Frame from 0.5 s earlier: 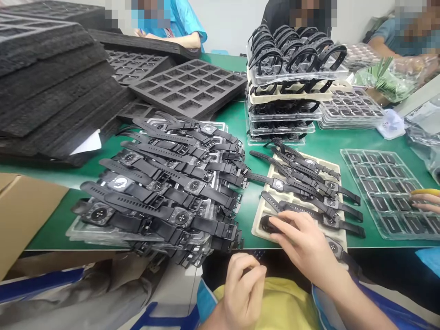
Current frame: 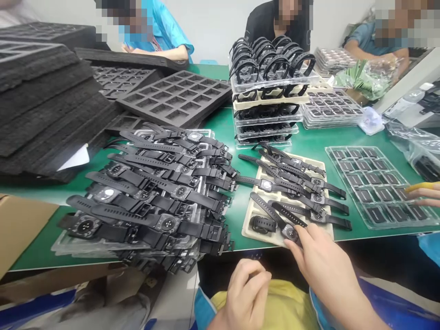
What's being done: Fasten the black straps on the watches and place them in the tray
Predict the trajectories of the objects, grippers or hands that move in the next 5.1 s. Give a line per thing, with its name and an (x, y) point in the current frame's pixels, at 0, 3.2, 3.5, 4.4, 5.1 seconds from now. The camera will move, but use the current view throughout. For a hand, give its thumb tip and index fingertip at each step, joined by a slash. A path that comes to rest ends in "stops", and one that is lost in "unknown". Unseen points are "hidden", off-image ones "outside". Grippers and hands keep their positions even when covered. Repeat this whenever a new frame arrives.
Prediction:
black strap smartwatch: (289, 233) (272, 256) (274, 258) (272, 282) (288, 284)
left hand: (257, 279)/(271, 279) (268, 268)/(274, 247) (276, 273)/(281, 248) (272, 279)/(278, 284) (280, 273)/(293, 292)
right hand: (289, 240)/(296, 235) (284, 254)/(279, 258) (277, 252)/(278, 247) (268, 262)/(274, 275) (282, 212)/(282, 227)

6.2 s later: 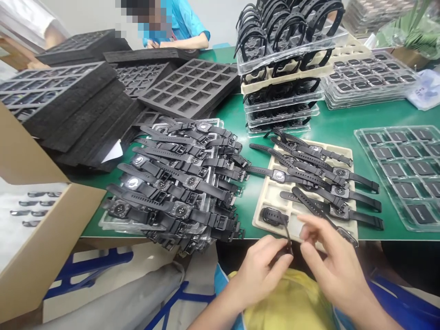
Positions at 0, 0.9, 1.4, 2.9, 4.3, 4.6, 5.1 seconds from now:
black strap smartwatch: (287, 249) (296, 245) (277, 253) (291, 262) (282, 257) (288, 264) (296, 272)
left hand: (293, 255)/(297, 254) (285, 259)/(296, 254) (277, 250)/(281, 250) (291, 273)/(290, 256) (285, 261)/(286, 248) (282, 261)/(287, 256) (272, 263)/(283, 258)
right hand: (295, 238)/(293, 220) (296, 239)/(297, 250) (287, 261)/(275, 237) (308, 254)/(297, 253) (290, 258)/(279, 254) (290, 251)/(283, 243) (284, 270)/(283, 257)

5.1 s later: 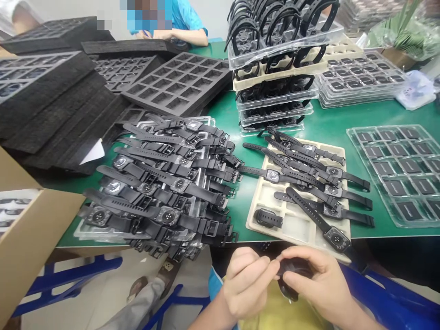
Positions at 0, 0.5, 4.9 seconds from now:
black strap smartwatch: (291, 277) (307, 227) (305, 232)
black strap smartwatch: (337, 239) (337, 239) (265, 257)
left hand: (266, 268)/(278, 263) (260, 259)/(272, 260) (233, 250)/(253, 235)
right hand: (279, 274)/(278, 262) (315, 239)/(311, 232) unknown

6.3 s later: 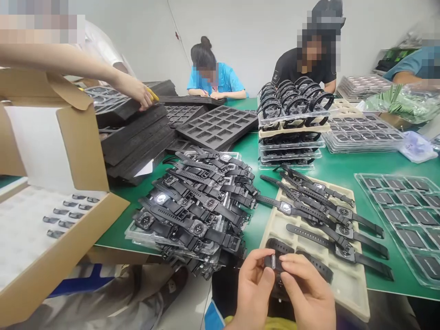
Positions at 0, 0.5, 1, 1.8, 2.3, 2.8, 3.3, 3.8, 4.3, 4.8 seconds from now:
black strap smartwatch: (276, 275) (276, 297) (293, 315) (292, 309) (292, 276) (296, 277) (285, 283) (286, 293) (288, 285) (293, 295)
left hand: (267, 269)/(271, 255) (264, 259)/(275, 267) (288, 292)/(301, 314) (284, 289)/(299, 312) (283, 285)/(290, 266) (283, 291)/(295, 280) (279, 274)/(279, 274) (277, 285)/(287, 271) (291, 296)/(290, 272) (287, 291)/(289, 278)
right hand: (280, 274)/(278, 271) (284, 275)/(273, 257) (291, 247)/(288, 263) (294, 235)/(292, 248) (287, 278)/(281, 269) (296, 272)/(293, 290) (287, 293)/(278, 262) (282, 297)/(280, 286) (293, 288)/(293, 293) (306, 294)/(304, 266)

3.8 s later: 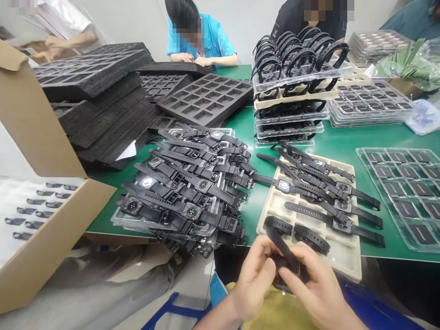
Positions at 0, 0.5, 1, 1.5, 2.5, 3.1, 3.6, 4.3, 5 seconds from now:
black strap smartwatch: (285, 268) (286, 260) (291, 269) (291, 275) (288, 267) (285, 264) (286, 266) (289, 272) (299, 293)
left hand: (276, 263)/(285, 248) (289, 271)/(288, 248) (285, 265)/(287, 253) (287, 276)/(287, 260) (291, 285)/(285, 247) (284, 269)/(287, 254) (288, 273)/(285, 258) (282, 275)/(287, 267) unknown
right hand: (280, 271)/(278, 261) (291, 263)/(290, 266) (304, 267)/(303, 243) (308, 269)/(294, 247) (300, 264)/(290, 255) (295, 265)/(285, 266) (298, 267)/(289, 264) (283, 276)/(280, 259) (285, 297)/(291, 278)

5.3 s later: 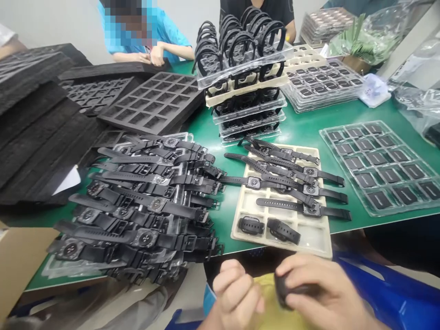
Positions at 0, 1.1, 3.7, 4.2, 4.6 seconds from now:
black strap smartwatch: (287, 290) (317, 240) stops
black strap smartwatch: (311, 208) (330, 214) (270, 302) (268, 276) (266, 264)
right hand: (291, 287)/(291, 284) (342, 223)/(341, 227) (286, 297)/(272, 298) (292, 272)/(281, 276) (279, 249)/(273, 249)

